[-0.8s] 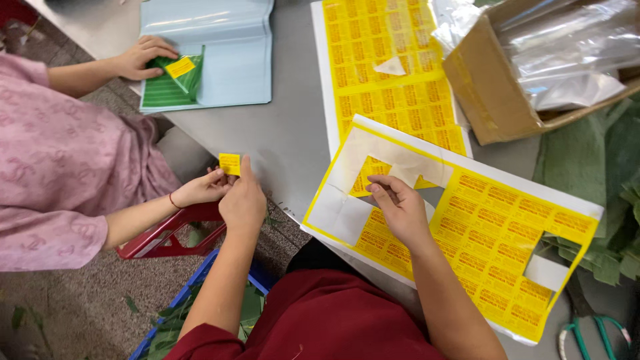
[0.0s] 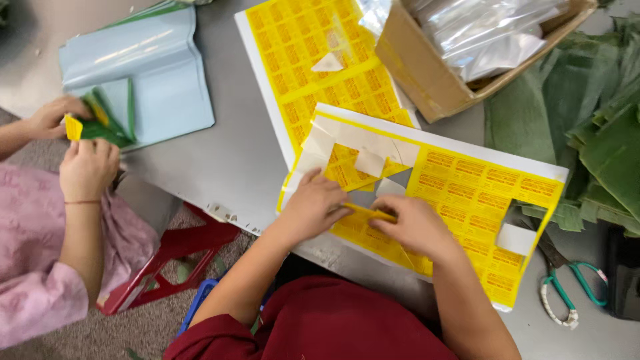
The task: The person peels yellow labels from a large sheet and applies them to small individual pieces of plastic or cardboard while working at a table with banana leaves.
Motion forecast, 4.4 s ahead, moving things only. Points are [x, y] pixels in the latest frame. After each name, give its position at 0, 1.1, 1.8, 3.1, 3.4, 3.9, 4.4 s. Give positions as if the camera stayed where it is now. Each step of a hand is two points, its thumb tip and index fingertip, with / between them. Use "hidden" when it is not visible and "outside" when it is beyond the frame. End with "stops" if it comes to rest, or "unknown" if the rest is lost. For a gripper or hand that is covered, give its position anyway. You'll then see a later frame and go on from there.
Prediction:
partly used yellow label sheet: [425, 200] [447, 187] [444, 190] [422, 191] stops
small yellow label: hidden [414, 179] [240, 147] [196, 189] stops
left hand: [350, 210]/[348, 200] [397, 206]/[399, 198] [226, 164]/[229, 161] [386, 220]/[389, 182] [387, 206]/[394, 182] [381, 231]/[399, 214] [390, 232]/[398, 216]
right hand: [373, 221]/[376, 211] [400, 216]/[401, 208] [406, 206]/[406, 201] [391, 212]/[388, 201] [402, 237]/[401, 214] [402, 239]/[399, 219] [403, 233]/[401, 219]

